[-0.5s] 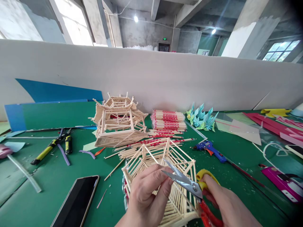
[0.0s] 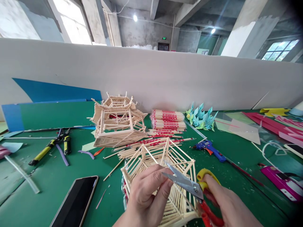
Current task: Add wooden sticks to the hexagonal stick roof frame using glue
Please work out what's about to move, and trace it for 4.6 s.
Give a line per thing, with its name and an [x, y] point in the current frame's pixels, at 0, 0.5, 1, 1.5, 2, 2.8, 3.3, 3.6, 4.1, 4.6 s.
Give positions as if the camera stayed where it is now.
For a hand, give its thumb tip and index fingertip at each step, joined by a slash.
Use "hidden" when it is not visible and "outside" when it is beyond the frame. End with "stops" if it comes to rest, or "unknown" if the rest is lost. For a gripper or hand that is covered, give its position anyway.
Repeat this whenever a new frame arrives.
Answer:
scissors with red and yellow handles: hidden [201, 190] [211, 170] [210, 173] stops
short wooden stick: [171, 175] [185, 188] [172, 175] [164, 167] [158, 167] stops
left hand: [170, 182]/[184, 180] [179, 188]/[192, 189] [162, 171]/[169, 172] [150, 174]/[156, 176] [145, 177]/[153, 179] [144, 174]/[152, 176] [144, 172]/[151, 178] [146, 171]/[151, 178] [147, 172]/[150, 178] [152, 168]/[152, 177]

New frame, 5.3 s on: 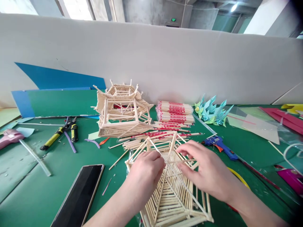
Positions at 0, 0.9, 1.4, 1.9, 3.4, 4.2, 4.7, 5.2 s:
scissors with red and yellow handles: [235, 177] [233, 165] [220, 173] [202, 184] [205, 193] [224, 160] [225, 173] [225, 173]
short wooden stick: [171, 162] [163, 166] [170, 164] [173, 174] [178, 184] [180, 169] [180, 163] [167, 164]
left hand: [161, 164]/[163, 172] [165, 168]/[171, 166] [170, 170]/[177, 165] [171, 178]/[183, 178] [179, 188]/[189, 197] [163, 168]/[174, 165] [155, 174]/[166, 175] [151, 174]/[160, 174]
right hand: [182, 163]/[178, 154] [245, 180]/[241, 174] unknown

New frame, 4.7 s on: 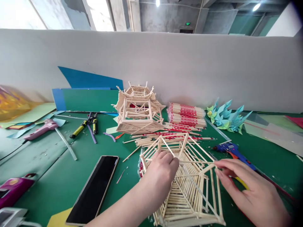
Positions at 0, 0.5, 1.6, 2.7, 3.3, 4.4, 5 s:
short wooden stick: [192, 162] [179, 160] [178, 159] [176, 158] [178, 158] stops
left hand: [167, 168]/[177, 171] [163, 168]/[171, 170] [164, 162]/[170, 169] [164, 160]/[168, 167] [169, 160]/[172, 167] stops
right hand: [219, 174]/[217, 165] [184, 165]/[178, 160] [186, 168]/[181, 158] [185, 167]/[180, 158] [185, 167]/[180, 159] [186, 167]/[181, 159] [243, 156]/[243, 152]

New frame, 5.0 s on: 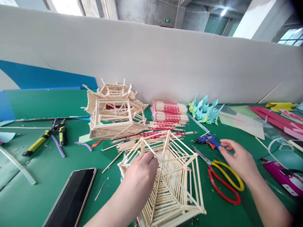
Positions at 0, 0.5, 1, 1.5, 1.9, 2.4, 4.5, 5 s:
blue hot glue gun: [211, 141] [211, 142] [205, 142] [190, 139] [174, 145] [171, 144] stops
left hand: [153, 164]/[158, 170] [154, 168]/[163, 169] [171, 195]/[176, 188] [182, 205]/[180, 200] [185, 207]/[179, 204] [187, 211]/[179, 210] [182, 209]/[171, 208] [179, 201]/[172, 203]

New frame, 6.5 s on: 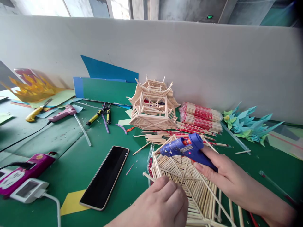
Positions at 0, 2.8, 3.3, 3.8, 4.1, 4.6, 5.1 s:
blue hot glue gun: [188, 148] hidden hidden hidden [248, 186] [245, 183] [243, 182]
short wooden stick: [149, 177] hidden hidden [191, 169] [190, 172] [190, 170] [190, 169]
left hand: [183, 201]/[186, 199] [186, 183]/[184, 185] [184, 179]/[184, 182] [182, 173]/[186, 176] [181, 171]/[184, 175] [181, 170]/[183, 173] [181, 169]/[184, 173]

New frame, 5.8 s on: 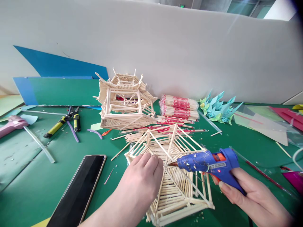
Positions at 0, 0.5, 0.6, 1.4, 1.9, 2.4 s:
blue hot glue gun: [211, 163] [209, 167] [210, 164] [209, 165] [211, 159] [209, 154]
right hand: [219, 185]/[216, 182] [219, 188]/[210, 174] [219, 187]/[210, 169] [219, 184]/[210, 168] [220, 177]/[211, 161] [215, 174]/[207, 159]

